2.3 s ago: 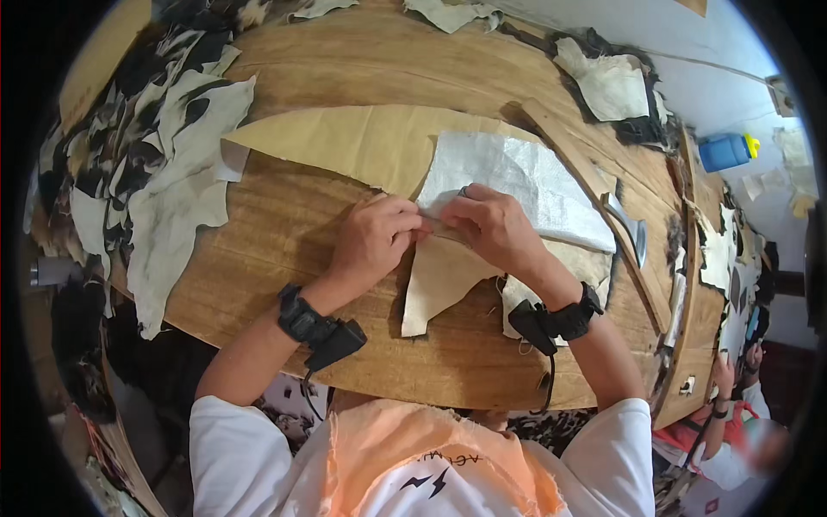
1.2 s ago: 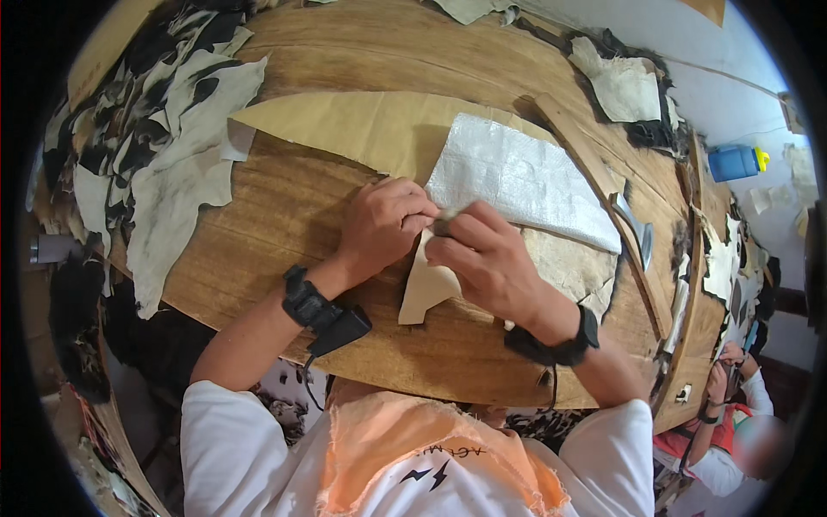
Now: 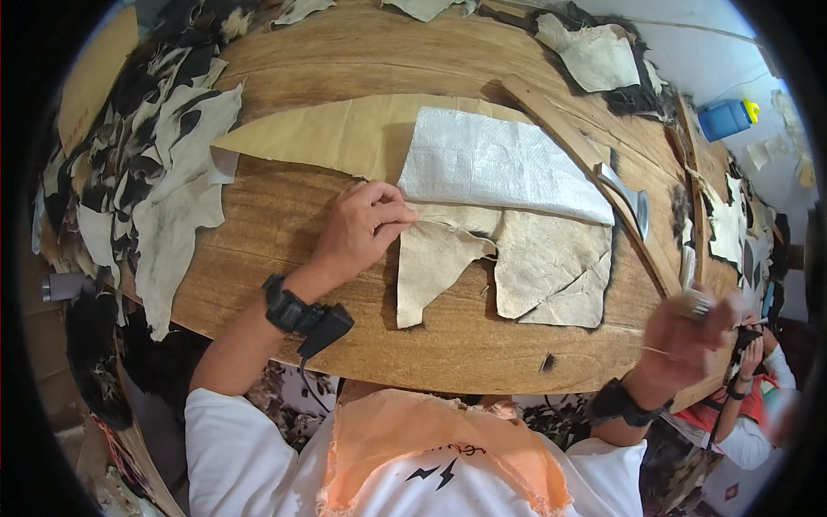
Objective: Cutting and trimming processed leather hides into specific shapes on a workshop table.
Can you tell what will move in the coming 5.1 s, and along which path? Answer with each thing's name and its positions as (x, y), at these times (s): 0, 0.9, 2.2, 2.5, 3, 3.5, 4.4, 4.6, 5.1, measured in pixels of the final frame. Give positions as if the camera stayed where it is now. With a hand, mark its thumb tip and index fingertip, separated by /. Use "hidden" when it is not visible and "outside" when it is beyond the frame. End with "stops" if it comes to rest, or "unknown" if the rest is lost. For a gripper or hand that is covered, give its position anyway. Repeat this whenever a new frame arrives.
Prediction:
tan paper pattern with white backing: (401, 140) (401, 140) (401, 140) (401, 140) (401, 140) (401, 140) (401, 140) (417, 149) (447, 154)
long curved wooden slat: (594, 171) (594, 171) (594, 171) (594, 171) (594, 171) (594, 171) (589, 172) (585, 173) (645, 129)
metal half-moon leather knife: (627, 196) (627, 196) (627, 196) (627, 196) (627, 196) (627, 196) (612, 186) (605, 182) (665, 172)
needle with pale thread: (650, 349) (428, 252) (491, 284) (631, 376) (602, 361) (667, 318) hidden hidden hidden
left hand: (404, 224)/(409, 218) (412, 216)/(415, 208) (404, 216)/(407, 207) (401, 211)/(401, 206) (429, 239)/(426, 240) (424, 235)/(440, 223) (388, 156)/(383, 132) (397, 137)/(384, 126) (403, 218)/(412, 197)
right hand: (702, 337)/(708, 328) (444, 264)/(444, 256) (508, 290)/(507, 287) (673, 392)/(666, 395) (616, 371)/(620, 369) (687, 299)/(686, 298) (616, 209)/(622, 184) (610, 210)/(609, 177) (662, 188)/(666, 156)

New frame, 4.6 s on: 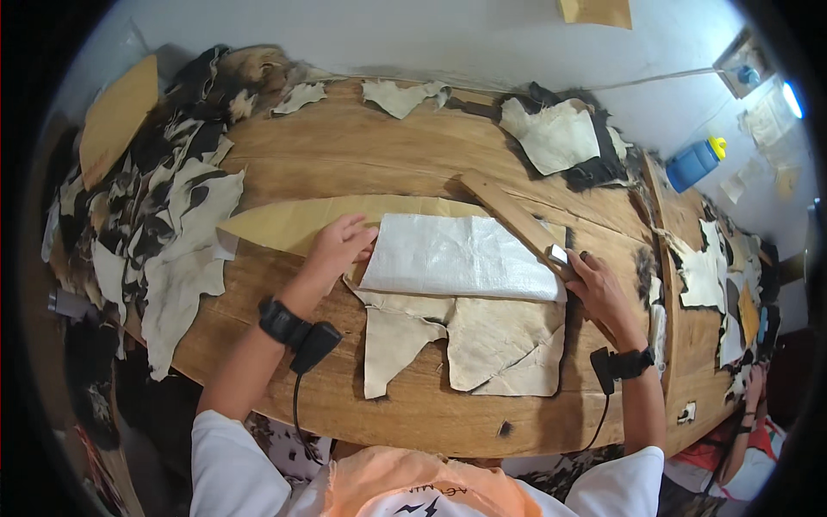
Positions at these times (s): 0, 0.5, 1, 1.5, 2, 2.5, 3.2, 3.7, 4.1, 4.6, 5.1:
tan paper pattern with white backing: (394, 239) (411, 251) (404, 296) (392, 281) (392, 281) (392, 281) (392, 281) (432, 281) (400, 239) (384, 238) (384, 238)
long curved wooden slat: (549, 252) (604, 201) (532, 277) (523, 272) (523, 272) (523, 272) (523, 272) (531, 260) (531, 275) (534, 289) (534, 289)
metal half-moon leather knife: (565, 260) (624, 241) (554, 302) (553, 295) (400, 340) (385, 339) (467, 304) (541, 277) (558, 307) (448, 346) (354, 331)
left hand: (372, 231)/(365, 218) (370, 304)/(379, 287) (369, 381)/(375, 365) (372, 383)/(375, 365) (369, 378)/(362, 374) (369, 378)/(364, 373) (410, 393)/(412, 352) (388, 352)/(407, 328) (393, 256)/(387, 230) (401, 341)/(420, 297) (379, 354)/(383, 345)
right hand: (572, 285)/(570, 253) (623, 255)/(625, 224) (567, 314)/(556, 290) (564, 304)/(558, 286) (384, 349)/(377, 353) (377, 362)/(369, 360) (474, 315)/(474, 300) (546, 290)/(542, 263) (563, 316)/(554, 290) (462, 350)/(474, 345) (397, 388)/(405, 366)

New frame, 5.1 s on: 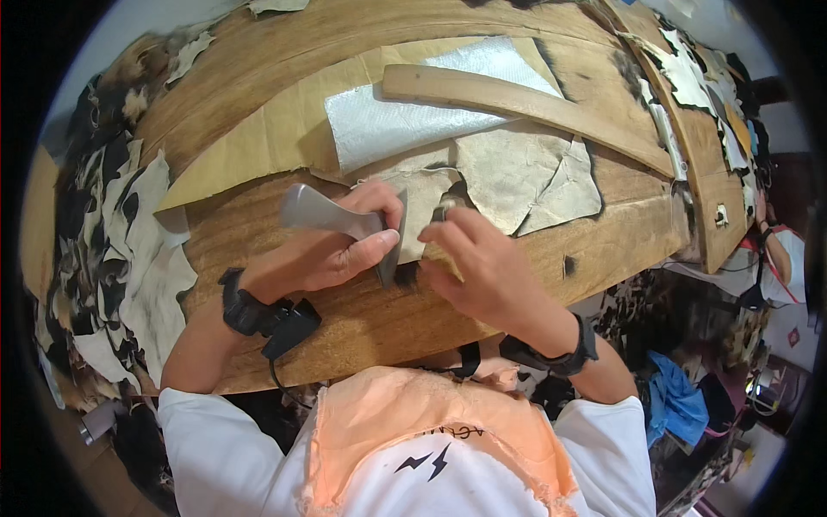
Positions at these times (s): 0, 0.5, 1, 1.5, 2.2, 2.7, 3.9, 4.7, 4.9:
metal half-moon leather knife: (349, 222) (364, 224) (364, 265) (369, 218) (366, 181) (330, 239) (457, 56) outside outside
large pale hide piece: (155, 271) (155, 271) (155, 271) (155, 271) (155, 271) (155, 271) (131, 234) (214, 21) (235, 7)
thin dark fur strip: hidden hidden hidden (428, 244) (501, 145) hidden hidden hidden hidden
left hand: (393, 238)/(391, 226) (402, 246)/(398, 238) (405, 285)/(398, 259) (414, 272)/(403, 227) (425, 219)/(409, 204) (387, 228)/(364, 227) (147, 312)/(142, 296) (153, 34)/(148, 35) (168, 15)/(163, 18)
right hand: (432, 271)/(430, 237) (431, 281)/(428, 262) (424, 273)/(426, 259) (433, 243)/(431, 235) (552, 134)/(528, 123) (610, 199)/(592, 177) (522, 117)/(498, 84) (517, 134)/(498, 97) (521, 134)/(501, 95)

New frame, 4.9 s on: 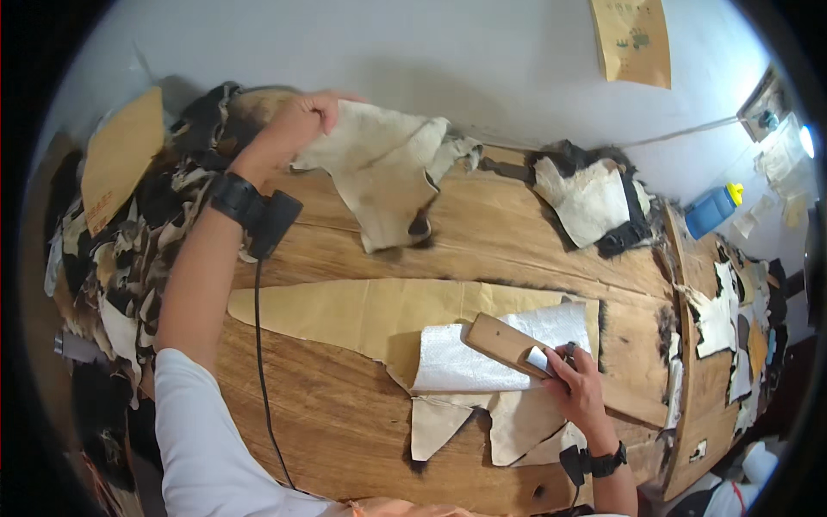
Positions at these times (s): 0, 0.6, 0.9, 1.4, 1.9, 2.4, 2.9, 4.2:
metal half-moon leather knife: (544, 362) (543, 363) (554, 357) (556, 352) (558, 354) (560, 378) stops
large pale hide piece: (381, 168) (404, 173) stops
dark brown fur scrap: hidden hidden hidden (204, 287) (249, 318) (266, 305) (274, 301) (274, 301)
curved black fur scrap with white tip: hidden hidden hidden (194, 243) (194, 243) (194, 243) (190, 240) (332, 267)
left hand: (321, 124)/(317, 130) (361, 209)/(382, 195) (387, 253)/(396, 241) (198, 275)/(187, 274) (263, 368)/(262, 355) (249, 317)/(249, 312) (243, 235)/(242, 217) (181, 287)/(177, 283)
right hand: (550, 383)/(549, 351) (545, 385)/(543, 352) (555, 380)/(555, 350) (564, 375)/(558, 341) (563, 372)/(558, 339) (550, 391)/(549, 369) (481, 432)/(475, 424) (488, 428)/(480, 425)

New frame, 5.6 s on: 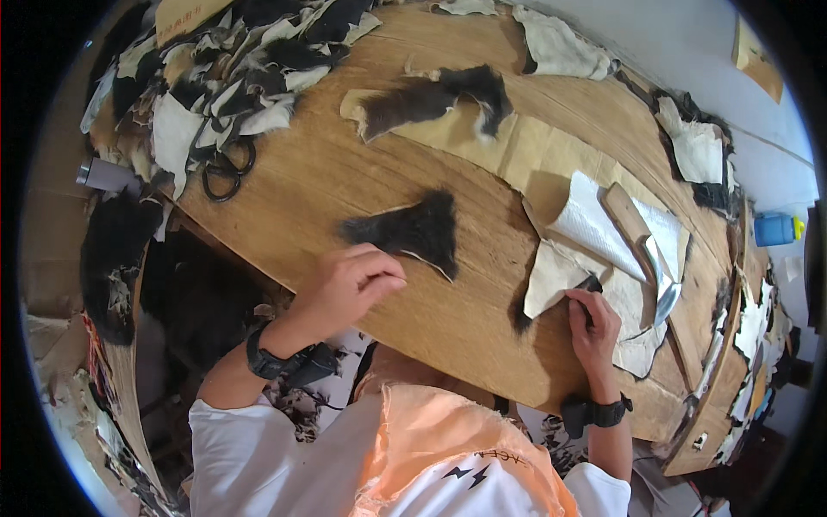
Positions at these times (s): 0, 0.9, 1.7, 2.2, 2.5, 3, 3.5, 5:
triangular hide piece with black fur: (413, 230) (471, 295) (546, 312) (547, 313) (566, 315) stops
black and grey fur scrap: hidden hidden hidden hidden hidden (280, 53) (274, 60) (329, 109)
left hand: (396, 282)/(395, 275) (436, 290)/(449, 282) (510, 315)/(502, 309) (508, 304)/(489, 307) (542, 352)/(549, 323) (419, 217)/(416, 204) (269, 89)/(264, 75) (300, 52)/(298, 51)
right hand: (576, 303)/(571, 294) (550, 353)/(558, 329) (576, 333)/(578, 343) (574, 335)/(578, 347) (614, 324)/(617, 326) (578, 334)/(594, 335) (579, 340)/(594, 340) (587, 343)/(598, 345)

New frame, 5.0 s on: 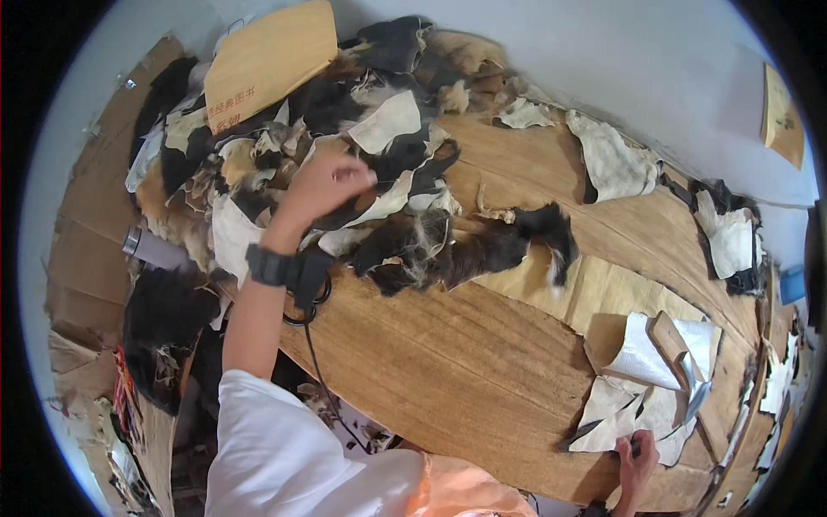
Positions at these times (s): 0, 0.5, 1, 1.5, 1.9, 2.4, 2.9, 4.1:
dark brown fur scrap: (485, 252) (485, 252) (500, 249) (428, 206) hidden hidden hidden hidden
curved black fur scrap with white tip: (552, 233) (552, 233) (552, 233) (481, 219) hidden hidden hidden hidden
black and grey fur scrap: (403, 248) (403, 248) (386, 249) hidden hidden hidden hidden hidden
left hand: (367, 176)/(362, 170) (367, 192)/(369, 176) (481, 270)/(500, 221) (435, 212)/(445, 201) (343, 183)/(364, 154) (577, 306)/(592, 282) (572, 314)/(590, 287) (571, 326)/(595, 287)
right hand: (623, 441)/(633, 442) (621, 436)/(630, 434) (620, 435)/(631, 436) (613, 439)/(625, 439) (671, 432)/(677, 429) (700, 371)/(697, 371) (695, 371)/(693, 373) (747, 285)/(750, 266)

